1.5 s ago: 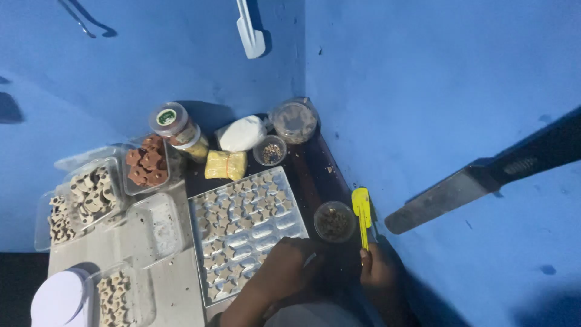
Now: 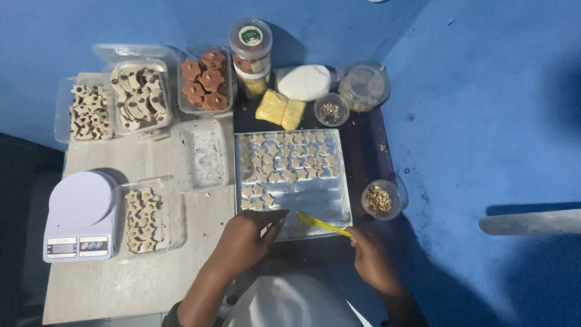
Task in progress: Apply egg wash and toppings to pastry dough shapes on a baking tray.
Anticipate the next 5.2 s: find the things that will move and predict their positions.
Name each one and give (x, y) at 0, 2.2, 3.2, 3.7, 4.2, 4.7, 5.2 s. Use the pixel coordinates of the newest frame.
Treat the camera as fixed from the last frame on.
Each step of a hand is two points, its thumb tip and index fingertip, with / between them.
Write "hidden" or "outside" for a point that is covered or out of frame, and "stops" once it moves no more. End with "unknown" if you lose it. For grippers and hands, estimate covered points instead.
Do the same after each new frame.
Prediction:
yellow plastic spatula: (330, 228) (326, 226) (325, 234) (329, 240) (332, 234) (347, 231) (332, 226)
left hand: (280, 224)/(288, 210) (263, 214)/(264, 204) (305, 219)/(307, 210) (302, 216)/(305, 207) (297, 227)/(299, 218) (293, 236)/(293, 226) (285, 238)/(286, 228)
right hand: (358, 241)/(348, 228) (335, 242)/(337, 239) (339, 244)/(331, 231) (341, 246)/(334, 235) (346, 241)/(341, 232) (358, 236)/(356, 235) (340, 230)/(338, 228)

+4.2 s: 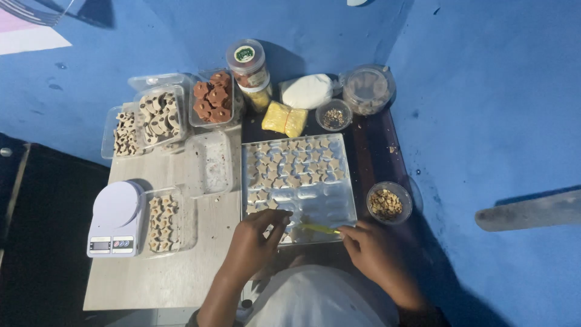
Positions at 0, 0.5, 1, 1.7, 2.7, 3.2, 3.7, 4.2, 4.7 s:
yellow plastic spatula: (330, 231) (349, 229) (333, 224) (304, 200) (316, 188) (266, 209) (192, 227) (187, 232) (177, 234)
star-shaped dough piece: hidden hidden (300, 209) (277, 189) (289, 177) (240, 197) (163, 236) hidden hidden
left hand: (285, 221)/(289, 213) (282, 229)/(284, 220) (274, 231)/(277, 222) (248, 234)/(251, 225) (206, 234)/(209, 228) (188, 246)/(190, 240) (119, 248)/(120, 236) (142, 245)/(143, 231) (156, 245)/(161, 238)
right hand: (344, 238)/(340, 229) (360, 235)/(360, 234) (341, 228)/(340, 227) (310, 202)/(312, 200) (328, 194)/(331, 198) (277, 212)/(281, 212) (200, 221)/(210, 221) (190, 226)/(204, 226) (179, 229)/(191, 229)

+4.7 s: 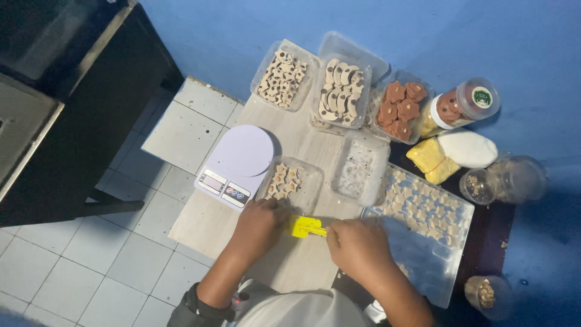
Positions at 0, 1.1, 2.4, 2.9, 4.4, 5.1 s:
yellow plastic spatula: (321, 232) (308, 230) (309, 221) (341, 229) (492, 306) (492, 306)
left hand: (284, 223)/(288, 218) (269, 207)/(272, 198) (273, 209)/(274, 202) (308, 225)/(312, 215) (535, 296)/(542, 292) (528, 281)/(530, 275)
right hand: (331, 231)/(337, 235) (321, 241)/(324, 238) (320, 230)/(324, 230) (357, 244)/(355, 234) (509, 310)/(509, 299) (480, 302)/(481, 294)

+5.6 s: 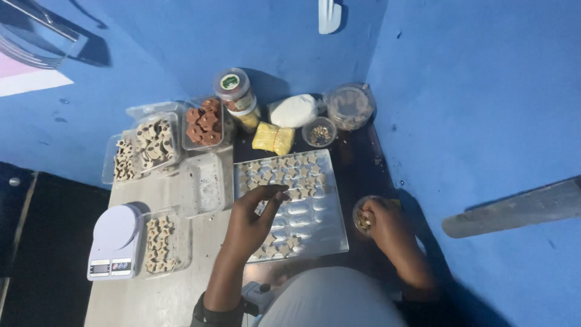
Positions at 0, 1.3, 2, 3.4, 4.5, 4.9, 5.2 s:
yellow plastic spatula: (396, 204) (396, 204) (396, 204) (396, 204) (415, 247) (396, 246) (323, 234)
left hand: (282, 195)/(285, 189) (192, 223)/(199, 216) (188, 220)/(194, 212) (327, 235)/(338, 226) (373, 239)/(380, 228) (339, 238)/(344, 231) (278, 232)/(284, 224)
right hand: (365, 213)/(366, 208) (264, 215)/(260, 208) (265, 216)/(259, 214) (355, 232)/(359, 224) (406, 264)/(412, 253) (394, 256)/(395, 248) (325, 244)/(325, 235)

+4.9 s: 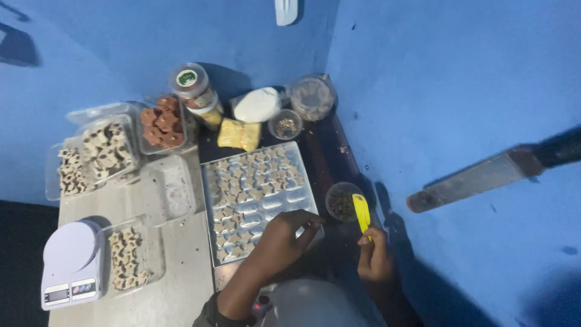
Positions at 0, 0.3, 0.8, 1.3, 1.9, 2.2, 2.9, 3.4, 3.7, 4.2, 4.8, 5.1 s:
yellow plastic spatula: (366, 229) (297, 226) (259, 230) (256, 232) (274, 232) (269, 226) (264, 217) (272, 215) (279, 210) (259, 224) (188, 238) (165, 247)
star-shaped dough piece: hidden hidden hidden hidden hidden (203, 220) (205, 214) (219, 213) (228, 209) (206, 227) (111, 250) (74, 257)
left hand: (315, 227)/(319, 220) (254, 228)/(259, 219) (175, 240)/(181, 232) (169, 240)/(175, 231) (170, 240)/(177, 231) (168, 242)/(175, 233) (158, 249)/(164, 238) (180, 253)/(185, 244) (198, 254)/(202, 244) (210, 273)/(212, 259) (100, 269)/(99, 261) (96, 268)/(97, 257)
right hand: (365, 239)/(366, 231) (300, 235)/(299, 227) (263, 237)/(260, 229) (269, 248)/(256, 232) (273, 235)/(271, 228) (267, 226)/(267, 226) (265, 218)/(264, 218) (270, 215)/(272, 213) (279, 211)/(277, 208) (260, 224)/(258, 220) (187, 239)/(188, 233) (160, 244)/(167, 242)

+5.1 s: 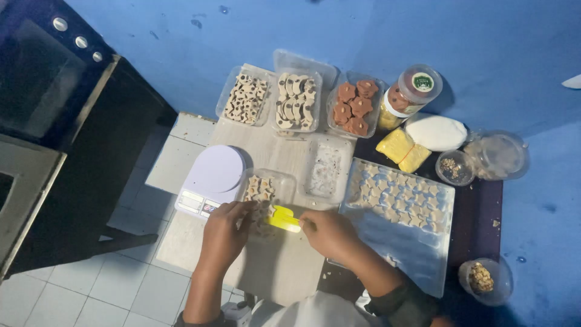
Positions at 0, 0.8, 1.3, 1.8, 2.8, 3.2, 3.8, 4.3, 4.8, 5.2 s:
yellow plastic spatula: (297, 223) (292, 227) (299, 219) (296, 219) (507, 297) (502, 295) (501, 280) stops
left hand: (249, 215)/(253, 205) (262, 219)/(265, 213) (261, 220)/(264, 212) (262, 220)/(264, 206) (426, 262)/(437, 248) (505, 290)/(513, 283) (518, 282)/(526, 276) (507, 268)/(516, 263) (495, 257)/(502, 250) (446, 248)/(449, 237)
right hand: (302, 222)/(303, 221) (294, 226)/(301, 232) (309, 226)/(304, 220) (310, 229)/(303, 217) (507, 310)/(513, 300) (510, 311)/(515, 299) (505, 285)/(506, 273) (474, 282)/(477, 274) (500, 284)/(500, 282) (497, 283)/(500, 280)

